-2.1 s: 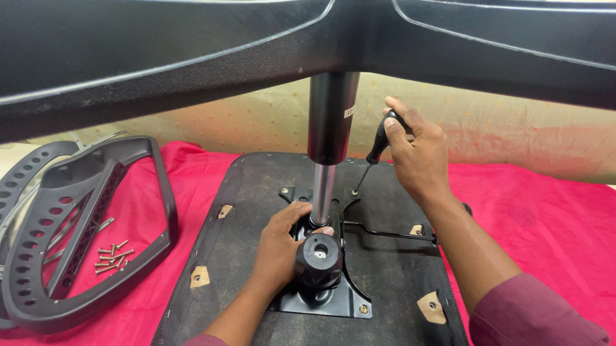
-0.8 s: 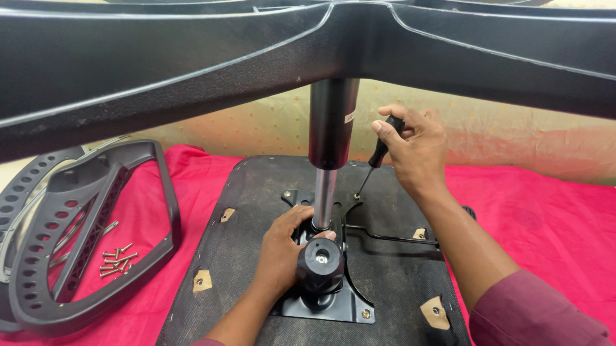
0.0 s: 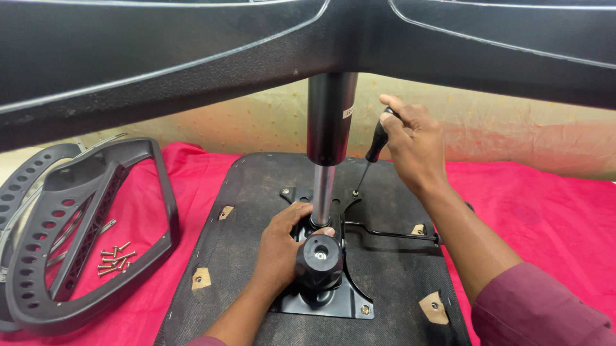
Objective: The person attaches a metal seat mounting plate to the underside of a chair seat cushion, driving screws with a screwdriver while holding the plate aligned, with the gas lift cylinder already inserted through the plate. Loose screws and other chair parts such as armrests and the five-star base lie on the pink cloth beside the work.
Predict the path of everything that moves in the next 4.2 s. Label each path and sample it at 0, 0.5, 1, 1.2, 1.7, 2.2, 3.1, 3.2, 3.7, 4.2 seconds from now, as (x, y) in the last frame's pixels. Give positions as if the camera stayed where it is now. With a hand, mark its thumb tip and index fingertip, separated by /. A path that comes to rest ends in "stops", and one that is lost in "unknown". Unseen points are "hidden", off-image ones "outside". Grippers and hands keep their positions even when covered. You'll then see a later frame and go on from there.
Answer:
right hand: (384, 116)/(382, 96) (382, 117)/(382, 101) (375, 122)/(379, 104) (388, 126)/(384, 97) (391, 127)/(388, 101) (390, 126)/(387, 99) (374, 129)/(382, 109) (376, 127)/(381, 108) (368, 131)/(373, 111) (368, 131)/(374, 108)

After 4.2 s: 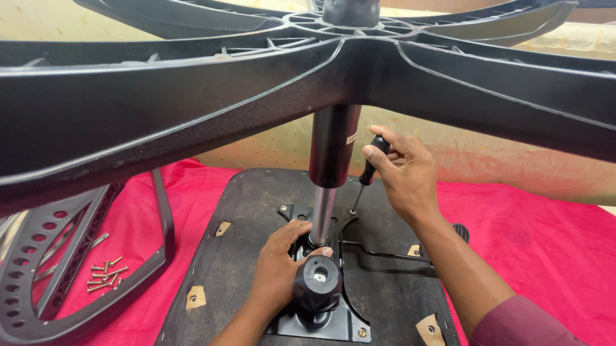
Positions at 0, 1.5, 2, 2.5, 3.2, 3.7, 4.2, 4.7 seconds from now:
right hand: (367, 151)/(373, 130) (375, 147)/(381, 127) (371, 147)/(376, 128) (373, 145)/(377, 127) (370, 151)/(373, 133) (385, 149)/(384, 127) stops

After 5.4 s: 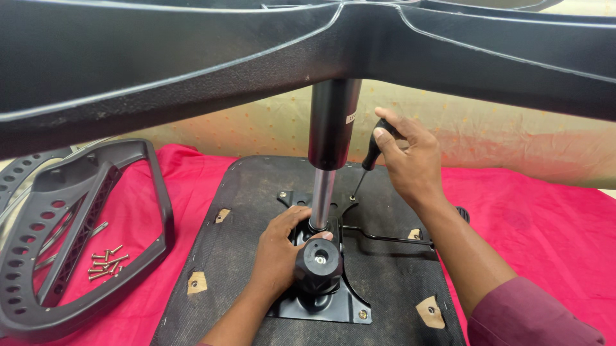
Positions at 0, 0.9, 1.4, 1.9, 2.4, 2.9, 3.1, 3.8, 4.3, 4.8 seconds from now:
right hand: (377, 133)/(377, 110) (381, 134)/(380, 107) (369, 138)/(374, 117) (368, 134)/(375, 113) (378, 131)/(381, 107) (381, 126)/(380, 103) (369, 130)/(374, 110) (365, 126)/(370, 111) (372, 118)/(373, 101) (371, 119)/(372, 97)

